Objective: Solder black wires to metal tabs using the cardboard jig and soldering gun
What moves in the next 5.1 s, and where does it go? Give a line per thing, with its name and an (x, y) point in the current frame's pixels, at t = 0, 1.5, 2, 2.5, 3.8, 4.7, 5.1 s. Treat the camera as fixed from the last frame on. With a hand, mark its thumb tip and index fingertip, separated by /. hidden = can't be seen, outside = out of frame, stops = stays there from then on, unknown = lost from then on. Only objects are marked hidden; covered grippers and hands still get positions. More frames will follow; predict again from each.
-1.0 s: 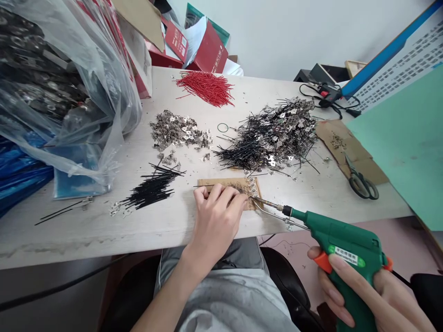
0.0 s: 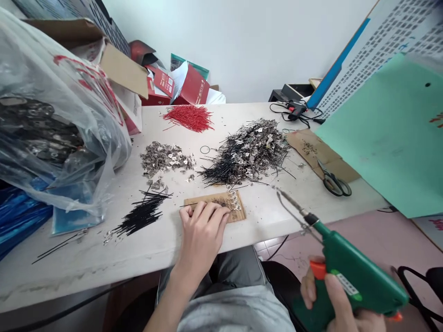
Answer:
green soldering gun: hidden (328, 203) (331, 207) (332, 207) (331, 207) (316, 240) (307, 240)
left hand: (227, 214)/(229, 214) (228, 154)/(230, 157) (199, 213)/(201, 212) (198, 210)/(200, 212) (224, 213)/(225, 214) (220, 217)/(227, 211) (221, 217)/(225, 215)

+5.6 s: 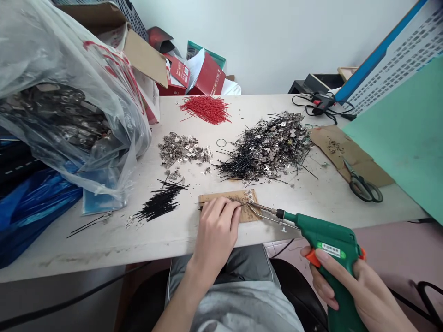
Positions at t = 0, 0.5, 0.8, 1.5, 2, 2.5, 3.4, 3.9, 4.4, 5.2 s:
green soldering gun: (330, 245) (330, 250) (326, 258) (336, 251) (335, 252) (335, 252) (336, 252) stops
right hand: (316, 249)/(331, 284) (319, 257)/(328, 289) (310, 264)/(310, 279) (315, 257)/(332, 296) (315, 257)/(327, 288) (315, 254)/(311, 268) (316, 258)/(320, 281) (318, 259)/(331, 291) (320, 260)/(327, 290) (320, 262)/(328, 297)

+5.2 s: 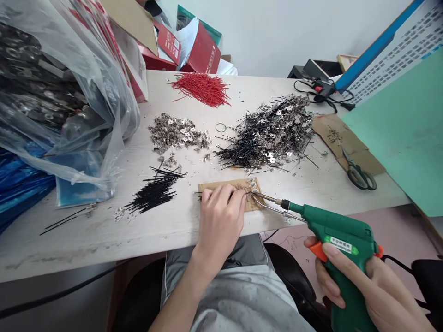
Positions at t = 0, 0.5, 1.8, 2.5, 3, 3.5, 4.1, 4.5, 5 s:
green soldering gun: (340, 240) (339, 240) (377, 243) (372, 197) stops
small bunch of black wires with metal tabs: (224, 193) (224, 193) (225, 192) (250, 118) hidden hidden hidden hidden hidden
left hand: (242, 196)/(245, 197) (243, 196)/(245, 198) (241, 197)/(243, 198) (271, 122)/(270, 130) (255, 118)/(258, 118) (216, 193)/(212, 199) (216, 192)/(212, 199) (217, 192)/(212, 200) (223, 190)/(221, 197)
right hand: (323, 247)/(329, 279) (324, 250)/(327, 280) (343, 238)/(340, 232) (358, 193)/(346, 192) (355, 195)/(347, 193) (356, 195)/(351, 194) stops

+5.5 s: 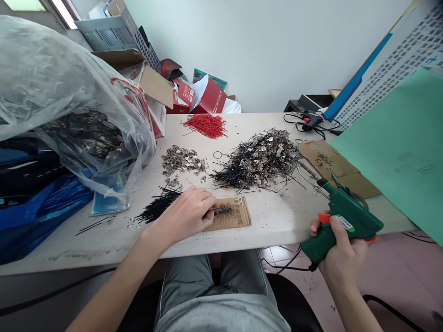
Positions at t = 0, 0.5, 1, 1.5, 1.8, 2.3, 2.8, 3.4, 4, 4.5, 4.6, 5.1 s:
green soldering gun: (346, 218) (348, 219) (347, 218) (346, 218) (347, 219) (351, 224) (325, 258) (309, 249) (314, 242) stops
left hand: (210, 207)/(214, 211) (229, 199)/(233, 201) (230, 199)/(234, 202) (230, 205)/(235, 205) (230, 205)/(235, 206) (229, 206)/(234, 207) (229, 204)/(234, 206) (226, 201)/(231, 199) (227, 202)/(232, 201) (228, 210)/(234, 213) stops
right hand: (332, 215)/(331, 217) (333, 215)/(331, 217) (332, 214)/(331, 216) (332, 215)/(330, 217) (333, 215)/(332, 216) (335, 222)/(335, 219) (310, 259)/(303, 249) (296, 249)/(295, 260) (303, 245)/(318, 283) (303, 248)/(317, 285) (302, 248)/(318, 287) (301, 248)/(315, 277)

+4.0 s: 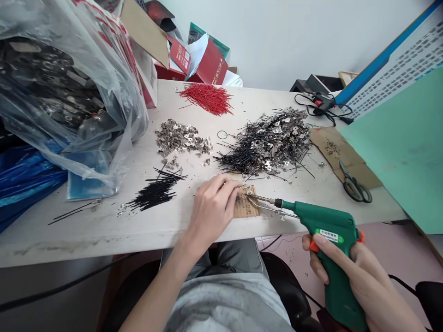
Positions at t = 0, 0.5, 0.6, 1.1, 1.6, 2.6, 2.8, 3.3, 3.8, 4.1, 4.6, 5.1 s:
green soldering gun: (327, 232) (329, 234) (328, 234) (327, 233) (328, 235) (329, 238) (327, 237) (325, 237) (326, 240) (325, 240) (318, 258) (371, 261)
left hand: (237, 189)/(242, 188) (236, 197)/(242, 200) (237, 197)/(242, 200) (238, 197)/(242, 200) (235, 194)/(240, 195) stops
right hand: (317, 235)/(328, 271) (316, 238)/(327, 273) (315, 238)/(328, 274) (315, 238)/(326, 266) (315, 239)/(320, 263) (325, 254)/(325, 270) (321, 249)/(326, 275) (312, 239)/(322, 279) (314, 245)/(324, 276) (313, 245)/(323, 277) (297, 253)/(297, 280) (349, 249)/(344, 245)

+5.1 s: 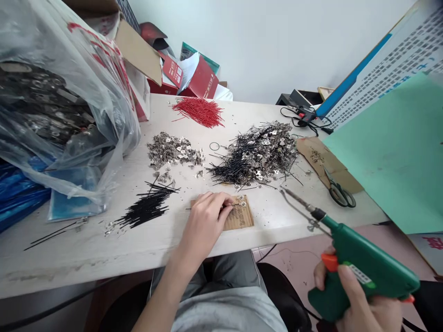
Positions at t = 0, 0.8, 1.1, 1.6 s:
green soldering gun: (360, 267) (340, 204) (343, 201) (348, 204)
black wire with metal tab: (214, 206) (229, 198) (241, 136) hidden
left hand: (229, 207)/(231, 207) (232, 194)/(236, 201) (252, 143)/(255, 142) (220, 198)/(217, 198)
right hand: (339, 256)/(335, 253) (336, 201)/(322, 199) (339, 200)/(322, 197) (341, 205)/(331, 200)

